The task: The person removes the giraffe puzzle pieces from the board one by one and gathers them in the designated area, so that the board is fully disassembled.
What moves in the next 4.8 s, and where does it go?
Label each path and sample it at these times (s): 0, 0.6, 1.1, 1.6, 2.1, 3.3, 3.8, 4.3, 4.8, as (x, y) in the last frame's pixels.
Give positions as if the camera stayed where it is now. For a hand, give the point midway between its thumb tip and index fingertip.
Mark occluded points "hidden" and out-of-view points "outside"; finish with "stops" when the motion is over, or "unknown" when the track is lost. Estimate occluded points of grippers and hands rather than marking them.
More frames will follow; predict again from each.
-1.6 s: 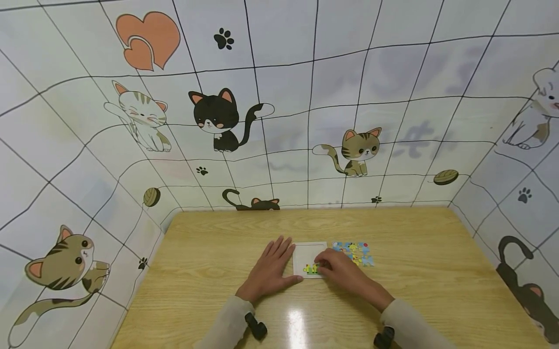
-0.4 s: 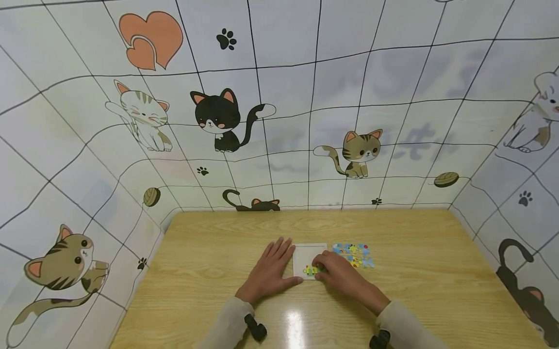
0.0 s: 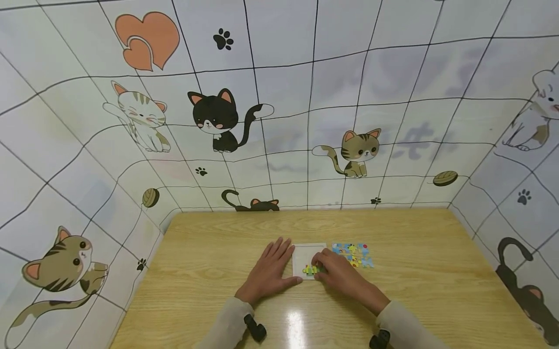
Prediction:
yellow and green giraffe puzzle piece: (310, 270) (310, 270) (316, 265) (328, 261) (342, 263) (353, 270) stops
right hand: (317, 272) (318, 269) (323, 265) (337, 261) (349, 262) (361, 266) stops

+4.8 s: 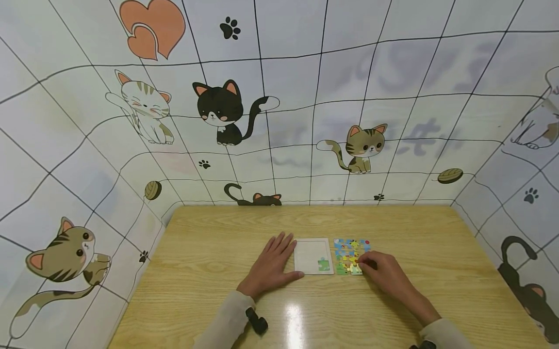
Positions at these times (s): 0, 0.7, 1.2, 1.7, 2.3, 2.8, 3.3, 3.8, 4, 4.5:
right hand: (362, 265) (362, 263) (348, 264) (338, 267) (332, 267) (330, 267) stops

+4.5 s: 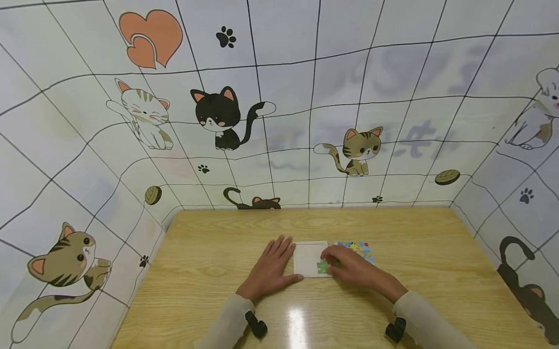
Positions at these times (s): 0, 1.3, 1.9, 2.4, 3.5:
green corner puzzle piece: (323, 267) (358, 255) (365, 259) (370, 267) (371, 271)
right hand: (328, 266) (354, 253) (369, 255) (377, 262) (374, 268)

